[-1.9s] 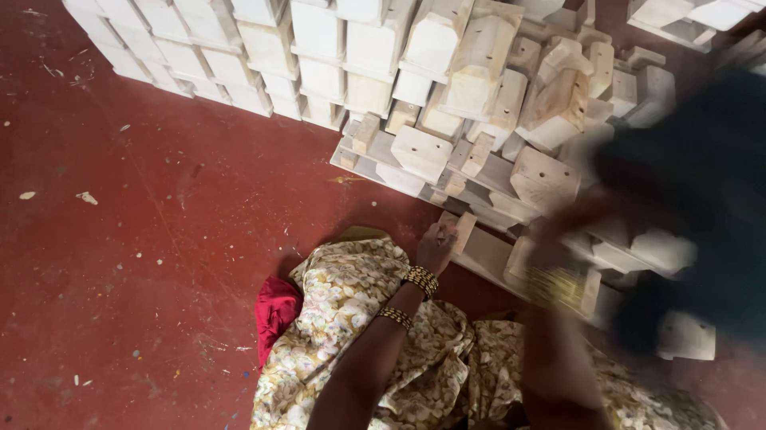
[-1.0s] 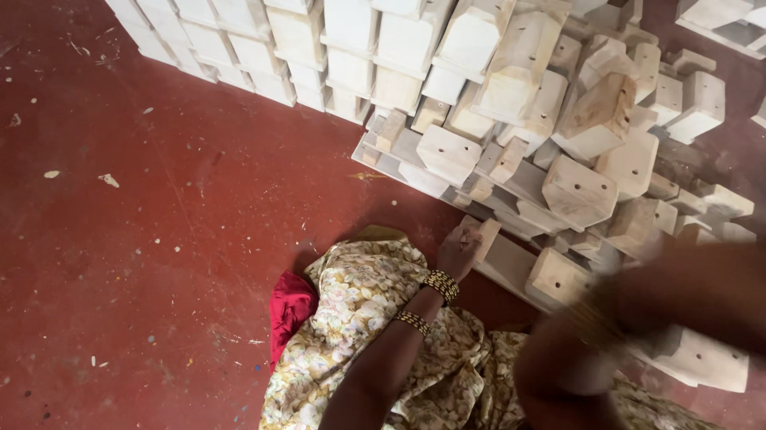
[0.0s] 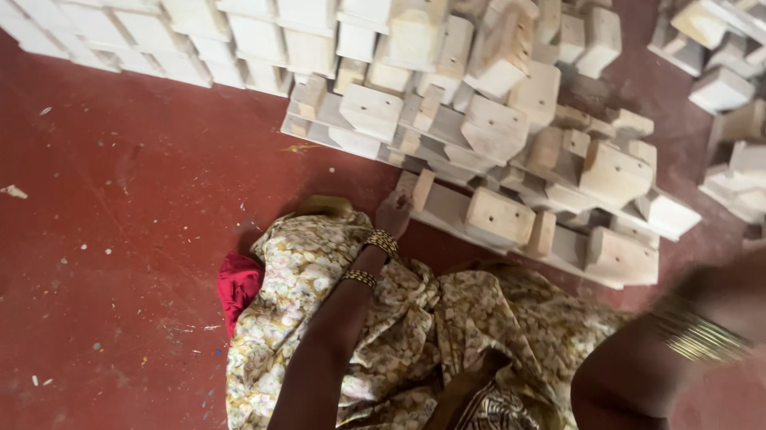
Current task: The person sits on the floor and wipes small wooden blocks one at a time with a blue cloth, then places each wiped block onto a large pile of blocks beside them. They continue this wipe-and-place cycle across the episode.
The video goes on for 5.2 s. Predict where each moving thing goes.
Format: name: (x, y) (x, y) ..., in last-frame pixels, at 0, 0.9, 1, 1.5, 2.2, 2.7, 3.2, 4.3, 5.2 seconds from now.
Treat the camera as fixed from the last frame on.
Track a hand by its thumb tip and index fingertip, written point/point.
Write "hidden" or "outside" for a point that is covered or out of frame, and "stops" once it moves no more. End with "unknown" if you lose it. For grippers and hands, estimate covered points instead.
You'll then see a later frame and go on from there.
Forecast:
blue cloth: (350, 186) (439, 179) (475, 180) (411, 199) (411, 230) (459, 241) (456, 228) (405, 228) (411, 231)
wooden plank with blocks: (592, 171) (592, 171) (592, 171) (592, 171) (592, 171) (592, 171) (592, 171) (588, 192) (611, 250)
left hand: (413, 193)/(407, 189) (398, 211)/(413, 212) (391, 198)/(398, 199) (362, 180)/(365, 180) (366, 185)/(367, 187) (376, 195)/(374, 204) (398, 196)/(398, 188) (389, 207)/(405, 208) (396, 212)/(412, 214)

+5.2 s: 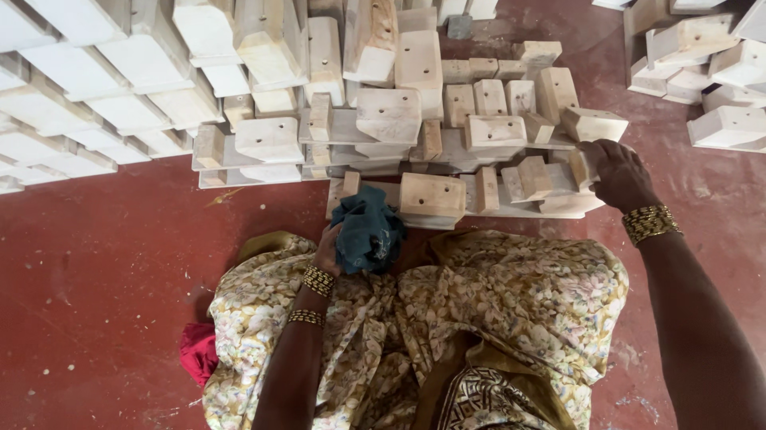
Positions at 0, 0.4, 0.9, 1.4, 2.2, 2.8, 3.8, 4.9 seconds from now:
blue cloth: (366, 231) (357, 219) (317, 204) (326, 198) (344, 223) (285, 207) (191, 246) (234, 224)
wooden plank with blocks: (560, 179) (581, 173) stops
wooden plank with blocks: (363, 119) (363, 119) (363, 119) (409, 161) (435, 179) (425, 180) stops
wooden plank with blocks: (245, 143) (245, 143) (245, 143) (245, 143) (245, 143) (245, 143) (265, 197) (292, 200)
left hand: (345, 219)/(361, 214) (322, 213)/(340, 201) (279, 213)/(293, 195) (286, 204)/(301, 185) (332, 208)/(330, 198) (247, 212)/(259, 192) (180, 272)/(185, 243) (210, 246)/(217, 219)
right hand: (590, 187)/(580, 143) (503, 167)/(498, 123) (394, 143)/(382, 84) (445, 190)/(437, 134) (446, 213)/(437, 179) (422, 211)/(421, 174) (295, 214)/(281, 171) (289, 173)/(276, 135)

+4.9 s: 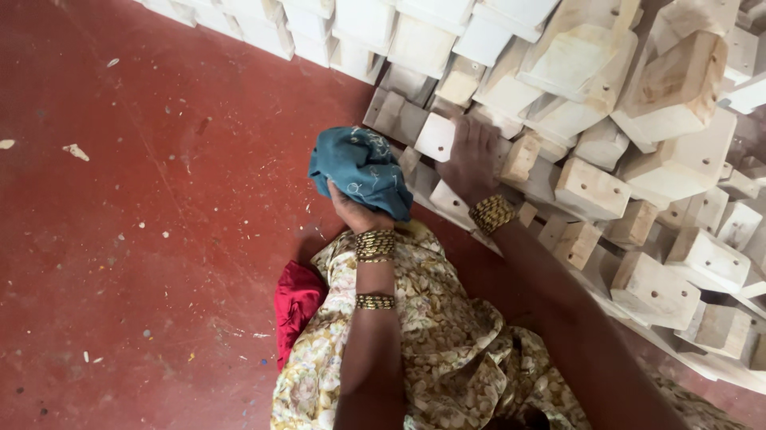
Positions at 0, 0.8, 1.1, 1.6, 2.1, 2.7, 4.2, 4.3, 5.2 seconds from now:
blue cloth: (359, 171) (384, 158) (371, 158) (374, 162) (374, 162) (361, 164) (453, 199) (446, 198) (459, 205)
wooden plank with blocks: (439, 191) (439, 191) (439, 191) (439, 191) (439, 191) (439, 191) (717, 176) (694, 179) (685, 179)
wooden plank with blocks: (425, 131) (719, 65) (645, 58) (634, 77) (632, 72) (650, 60) stops
left hand: (329, 180)/(345, 156) (348, 161)/(363, 137) (337, 167)/(349, 141) (340, 168)/(353, 144) (341, 168)/(354, 144) (328, 170)/(343, 144) (420, 179)/(447, 172) (414, 182)/(440, 175) (429, 183)/(453, 177)
right hand: (442, 153)/(457, 111) (696, 59)/outside (669, 10)/(712, 6) (619, 51)/outside (640, 28)/outside (502, 144)/(503, 128) (716, 155)/(742, 145) (699, 152)/(701, 150) (687, 163)/(719, 137)

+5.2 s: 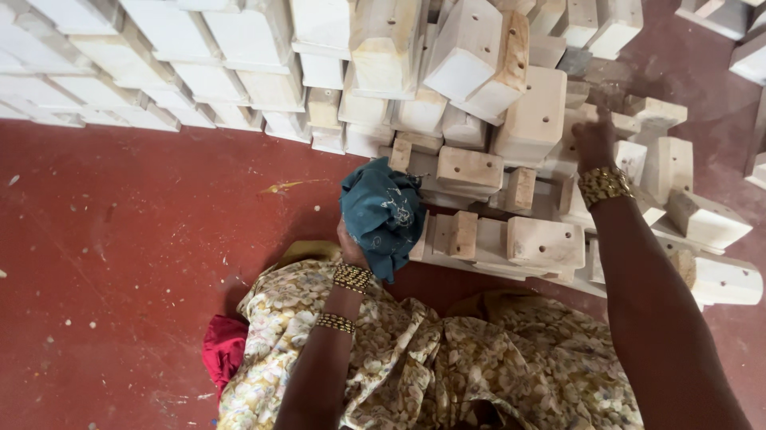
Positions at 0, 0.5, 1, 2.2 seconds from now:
blue cloth: (382, 215) (331, 199) (411, 267) (404, 244)
wooden plank with blocks: (512, 241) (512, 241) (512, 241) (634, 128)
left hand: (347, 204)/(369, 191) (297, 198)/(311, 180) (403, 240)/(422, 232) (376, 224)/(402, 219)
right hand: (570, 119)/(590, 88) (551, 153)/(581, 126) (416, 251)/(426, 209) (608, 131)/(679, 101)

